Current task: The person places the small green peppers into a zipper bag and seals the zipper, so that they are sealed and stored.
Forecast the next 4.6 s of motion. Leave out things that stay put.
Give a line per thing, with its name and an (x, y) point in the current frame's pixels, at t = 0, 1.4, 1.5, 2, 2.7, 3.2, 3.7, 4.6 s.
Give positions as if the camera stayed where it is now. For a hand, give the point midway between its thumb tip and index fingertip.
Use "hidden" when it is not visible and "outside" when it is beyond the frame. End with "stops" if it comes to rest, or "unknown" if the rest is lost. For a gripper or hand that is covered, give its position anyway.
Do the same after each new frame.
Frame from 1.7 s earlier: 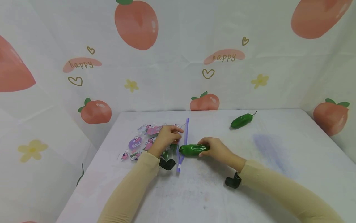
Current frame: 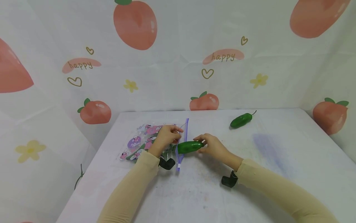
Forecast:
small green pepper: (189, 147) (183, 148) (182, 148) (178, 148) (174, 150) stops
right hand: (195, 147) (191, 147) (190, 147) (187, 147) (182, 152) (182, 152) (182, 154) (189, 143)

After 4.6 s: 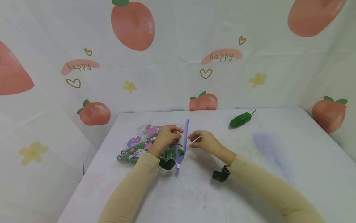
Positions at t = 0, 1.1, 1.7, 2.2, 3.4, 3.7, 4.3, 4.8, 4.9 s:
small green pepper: (240, 120) (240, 120) (240, 119) (239, 119) (234, 120) (234, 121) (230, 123) (227, 122) (226, 122)
right hand: (188, 143) (232, 110) (241, 117) (239, 120) (238, 124) (238, 125) (237, 125) (234, 124) (232, 124)

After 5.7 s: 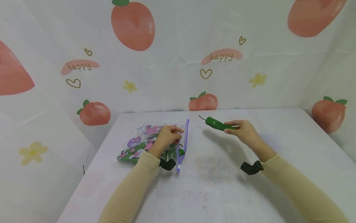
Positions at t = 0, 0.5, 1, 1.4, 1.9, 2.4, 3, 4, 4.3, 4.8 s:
small green pepper: (217, 125) (213, 127) (209, 134) (207, 140) (204, 147) (201, 150) (198, 151) (192, 149) (191, 148) (189, 146)
right hand: (224, 128) (220, 130) (215, 138) (213, 143) (210, 150) (206, 152) (203, 153) (197, 152) (197, 151) (194, 149)

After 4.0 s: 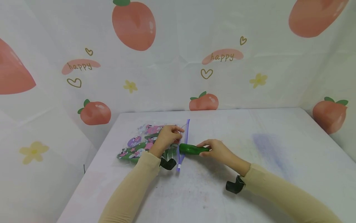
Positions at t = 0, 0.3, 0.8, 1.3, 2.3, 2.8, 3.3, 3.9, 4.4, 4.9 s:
small green pepper: (192, 149) (191, 148) (189, 146) (186, 145) (181, 143) (179, 143) (177, 144) (176, 146) stops
right hand: (197, 152) (197, 151) (194, 149) (193, 149) (188, 148) (186, 149) (184, 150) stops

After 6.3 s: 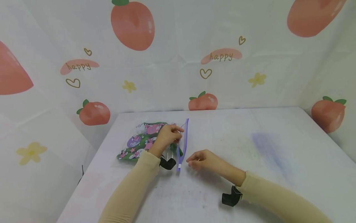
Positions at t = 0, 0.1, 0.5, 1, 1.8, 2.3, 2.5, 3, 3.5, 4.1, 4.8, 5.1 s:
left hand: (180, 135) (181, 135) (180, 135) (181, 135) (181, 135) (180, 135) (179, 144) (175, 170) (177, 174) (176, 168) stops
right hand: (188, 165) (187, 166) (183, 170) (179, 171) (179, 172) (181, 171) (181, 170) (182, 169) (182, 169) (181, 169) (180, 166) (180, 161)

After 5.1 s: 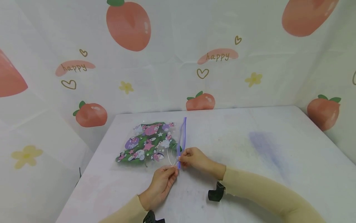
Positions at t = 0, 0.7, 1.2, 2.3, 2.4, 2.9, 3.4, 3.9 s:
clear cartoon-printed zipper bag: (151, 144) (151, 144) (149, 143) (158, 146) stops
left hand: (174, 169) (177, 168) (177, 168) (185, 176) (185, 176) (186, 178) (184, 178) (147, 139)
right hand: (178, 162) (180, 149) (182, 140) (194, 127) (194, 127) (194, 127) (194, 127) (192, 132)

